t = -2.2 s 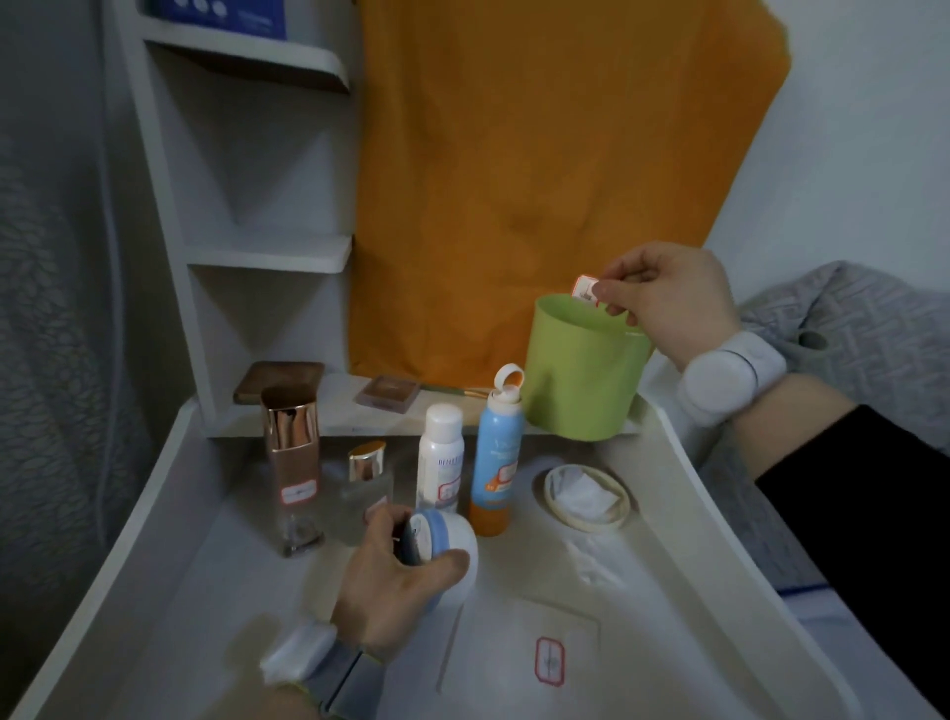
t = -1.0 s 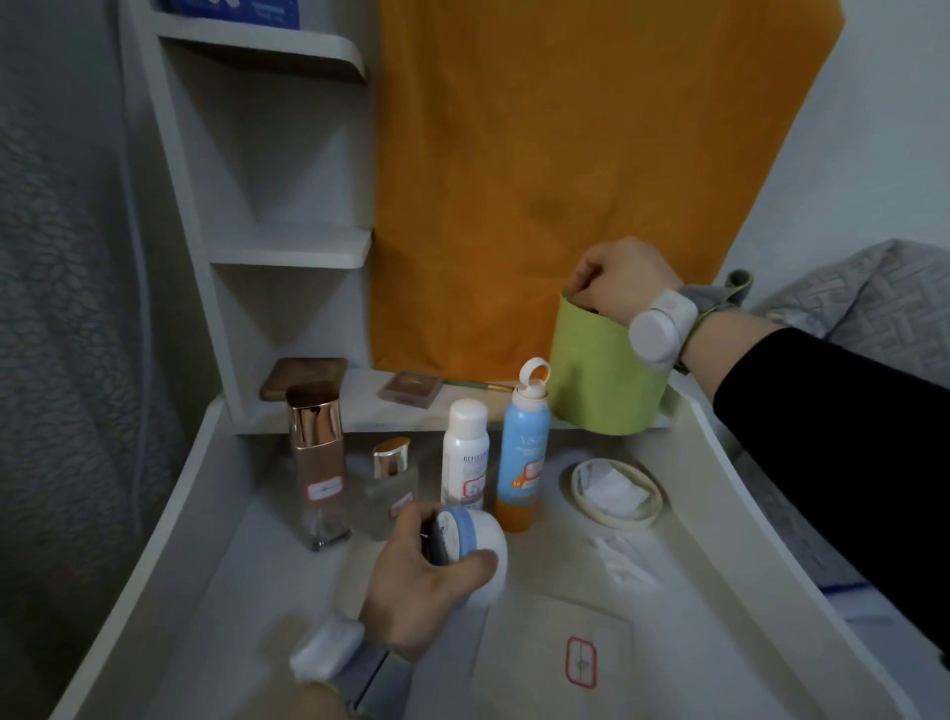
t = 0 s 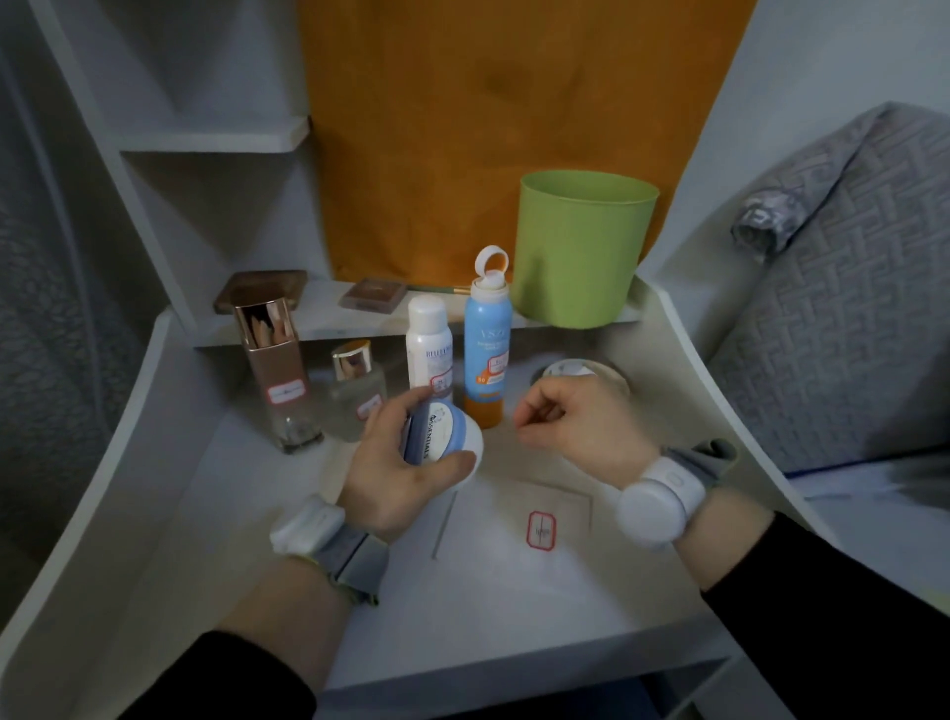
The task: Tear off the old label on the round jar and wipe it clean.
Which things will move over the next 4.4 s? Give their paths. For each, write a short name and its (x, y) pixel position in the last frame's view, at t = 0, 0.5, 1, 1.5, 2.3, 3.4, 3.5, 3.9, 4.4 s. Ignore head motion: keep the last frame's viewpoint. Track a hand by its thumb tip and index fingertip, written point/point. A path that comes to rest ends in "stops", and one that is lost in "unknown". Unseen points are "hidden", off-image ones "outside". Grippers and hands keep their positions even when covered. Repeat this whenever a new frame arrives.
round white jar with blue lid: (445, 441) (437, 436) (430, 436) (429, 433) (430, 437) (434, 423) (434, 423) (450, 435) (455, 442)
crumpled white wipe: hidden hidden hidden (578, 447) (441, 412) hidden hidden (555, 437) hidden
left hand: (479, 458)/(437, 385) (475, 465)/(430, 385) (459, 463)/(422, 391) (463, 453)/(419, 387) (421, 399)/(429, 390) (407, 406)/(423, 372) (412, 405)/(427, 373) (417, 407)/(444, 384) (427, 412)/(463, 391)
right hand: (517, 435)/(520, 427) (519, 502)/(508, 465) (521, 504)/(508, 474) (576, 449)/(561, 436) (454, 416)/(441, 415) (499, 394)/(490, 384) (442, 416)/(453, 384) (446, 416)/(458, 415) (477, 387)/(480, 412)

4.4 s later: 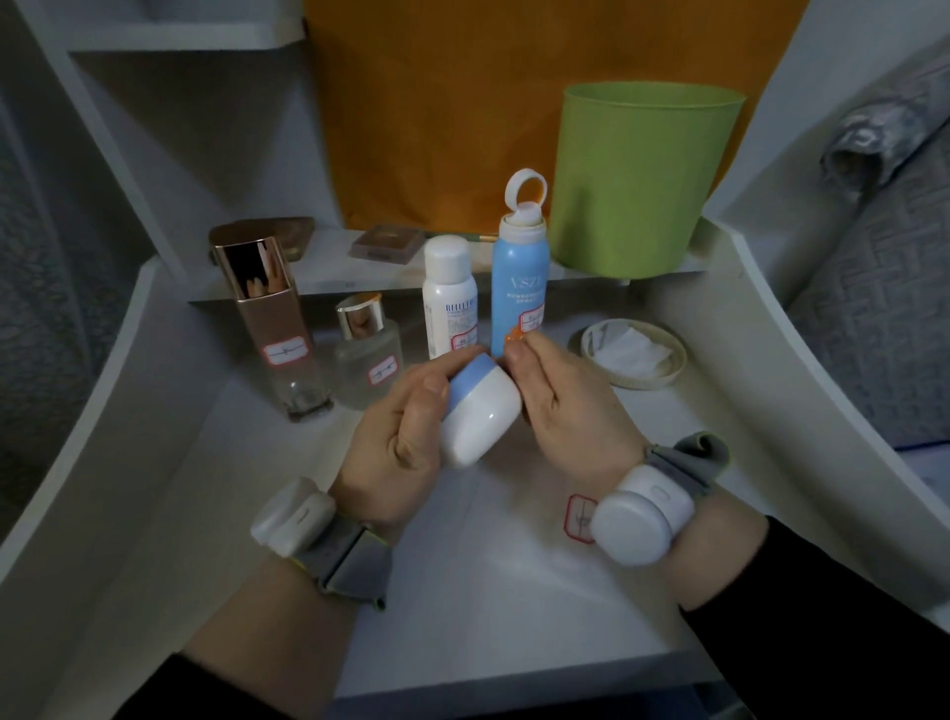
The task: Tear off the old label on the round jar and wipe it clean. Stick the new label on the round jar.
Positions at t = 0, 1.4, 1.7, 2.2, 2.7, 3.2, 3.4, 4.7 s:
round white jar with blue lid: (478, 410) (433, 402) stops
new red-bordered label: (580, 518) (571, 482) (571, 427) (590, 404) (539, 397) (531, 398) (530, 401) (585, 355)
white label backing sheet: (552, 530) (547, 486) (552, 422) (561, 391) (506, 380) (498, 379) (497, 383) (555, 429)
left hand: (443, 374)/(488, 348) (467, 370)/(443, 334) (539, 344)/(480, 292) (564, 365)/(548, 316) (518, 350)/(513, 316) (506, 345)/(508, 315) (500, 343)/(506, 323) (556, 394)/(509, 334)
right hand: (506, 345)/(509, 375) (525, 413)/(547, 414) (555, 346)/(570, 354) (600, 312)/(609, 310) (547, 362)/(545, 338) (544, 363)/(548, 361) (542, 367)/(548, 369) (597, 351)/(605, 349)

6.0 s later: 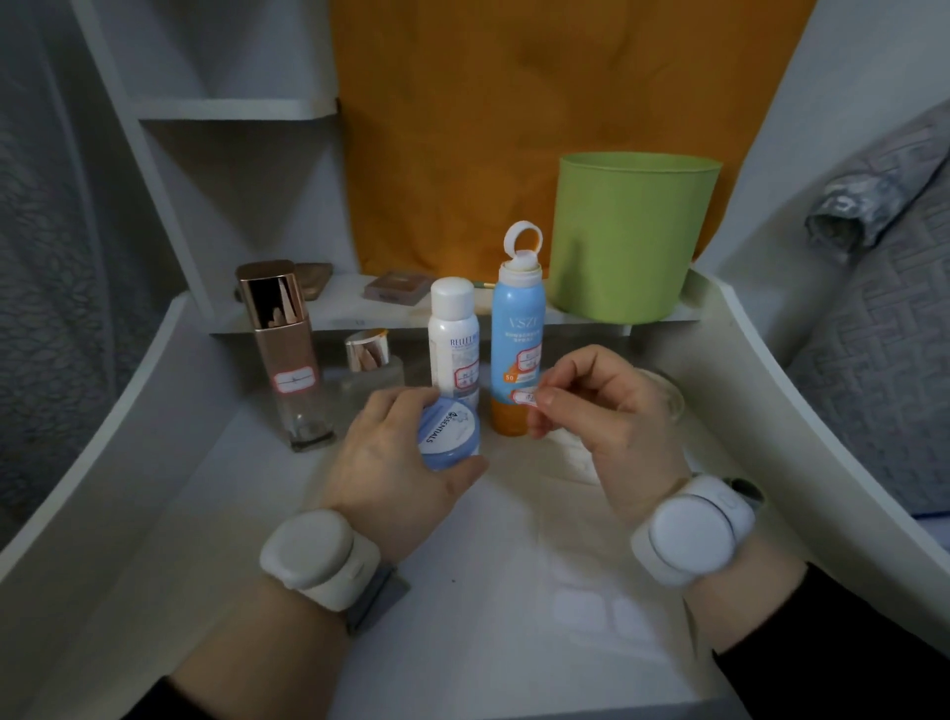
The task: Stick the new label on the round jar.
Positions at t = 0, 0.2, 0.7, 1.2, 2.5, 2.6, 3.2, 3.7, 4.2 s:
new red-bordered label: (525, 396) (506, 368) (496, 408) (483, 422) (484, 418) (484, 417) (479, 421) (467, 405) (467, 410)
left hand: (481, 457)/(439, 385) (476, 434)/(441, 386) (461, 412)/(470, 394) (457, 409)/(475, 404) (471, 422)/(457, 392) (470, 417)/(453, 388) (470, 415)/(445, 383) (460, 411)/(449, 382) (475, 436)/(444, 386)
right hand: (528, 397)/(547, 391) (513, 368)/(532, 358) (500, 411)/(509, 395) (489, 414)/(495, 408) (501, 394)/(498, 378) (505, 379)/(508, 384) (475, 402)/(488, 404) (484, 403)/(485, 395) (485, 418)/(489, 397)

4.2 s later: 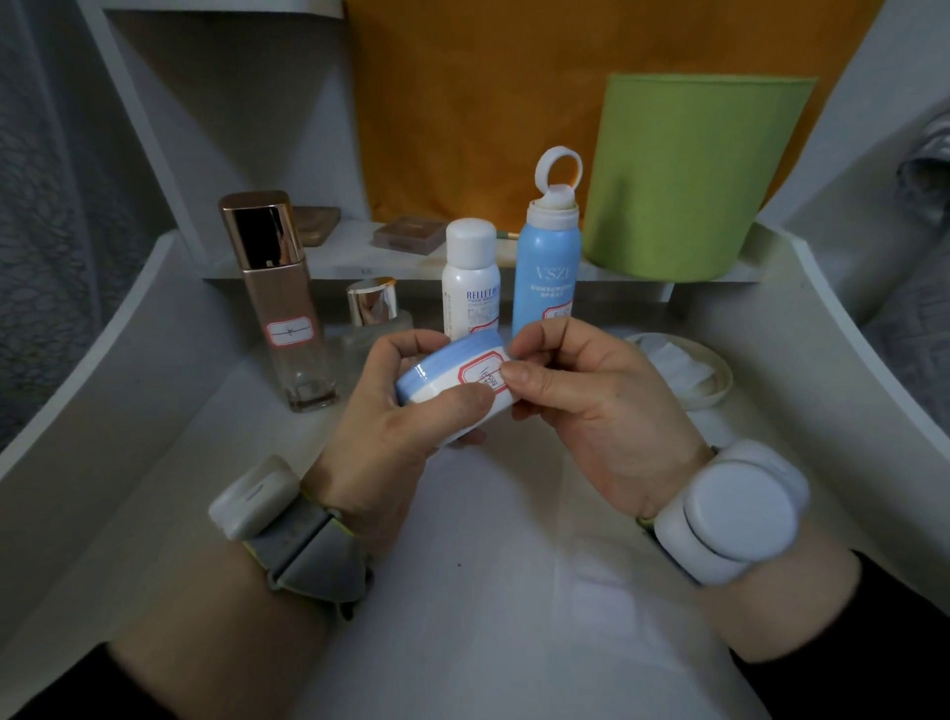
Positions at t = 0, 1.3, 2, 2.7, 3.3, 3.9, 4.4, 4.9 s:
round white jar with blue lid: (459, 384) (464, 382) (460, 384) (400, 420) (281, 433) (255, 409) (255, 380) hidden
new red-bordered label: (482, 373) (494, 376) (485, 378) (443, 440) (316, 472) (266, 449) hidden hidden
left hand: (491, 403)/(458, 346) (481, 387)/(460, 345) (490, 396)/(457, 344) (441, 463)/(372, 363) (312, 488)/(270, 390) (262, 416)/(261, 398) (239, 392)/(250, 349) (254, 353)/(284, 334)
right hand: (504, 383)/(510, 359) (509, 373)/(512, 348) (501, 383)/(509, 349) (483, 438)/(475, 373) (349, 468)/(326, 395) (247, 276)/(297, 194) (252, 261)/(276, 212) (366, 304)/(347, 264)

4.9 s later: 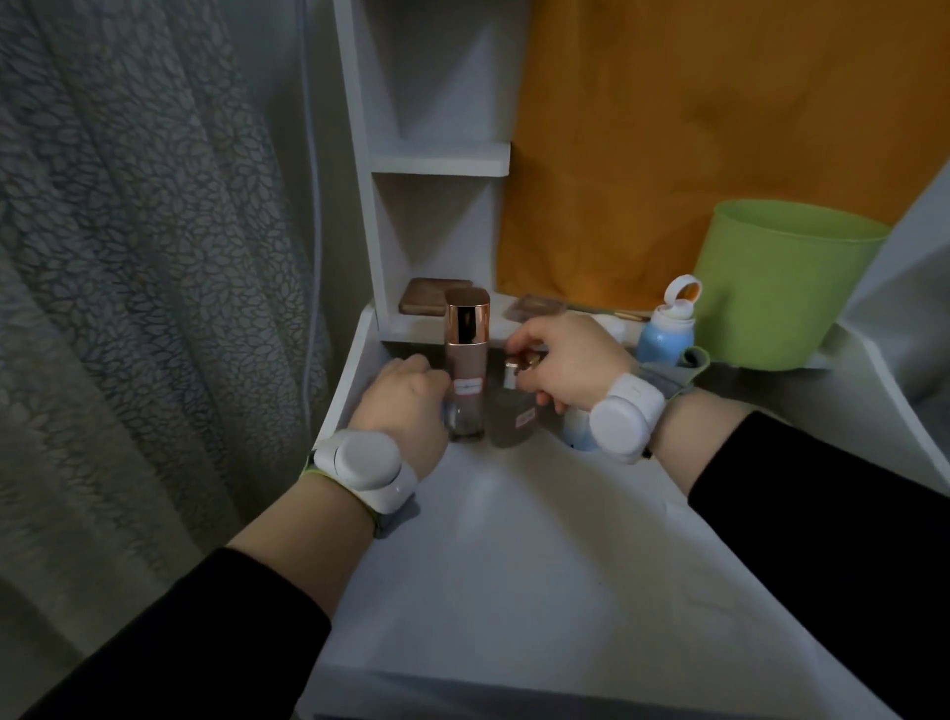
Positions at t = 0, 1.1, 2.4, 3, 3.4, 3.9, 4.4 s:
crumpled white wipe: (701, 476) (701, 476) (701, 476) (698, 474) (753, 477) (834, 481) (860, 259)
small white spray can: (597, 383) (600, 380) (579, 366) (571, 376) stops
blue and orange spray can: (667, 334) (667, 334) (628, 371) (619, 366) stops
left hand: (433, 406)/(450, 391) (606, 371)/(599, 340) (629, 385)/(614, 348) (703, 586)/(702, 536) (742, 581)/(735, 533) (798, 564)/(769, 514) (788, 434)/(771, 409)
right hand: (521, 376)/(502, 342) (676, 412)/(700, 397) (701, 439)/(694, 423) (707, 480)/(694, 462) (766, 465)/(751, 453) (820, 464)/(806, 452) (849, 262)/(855, 253)

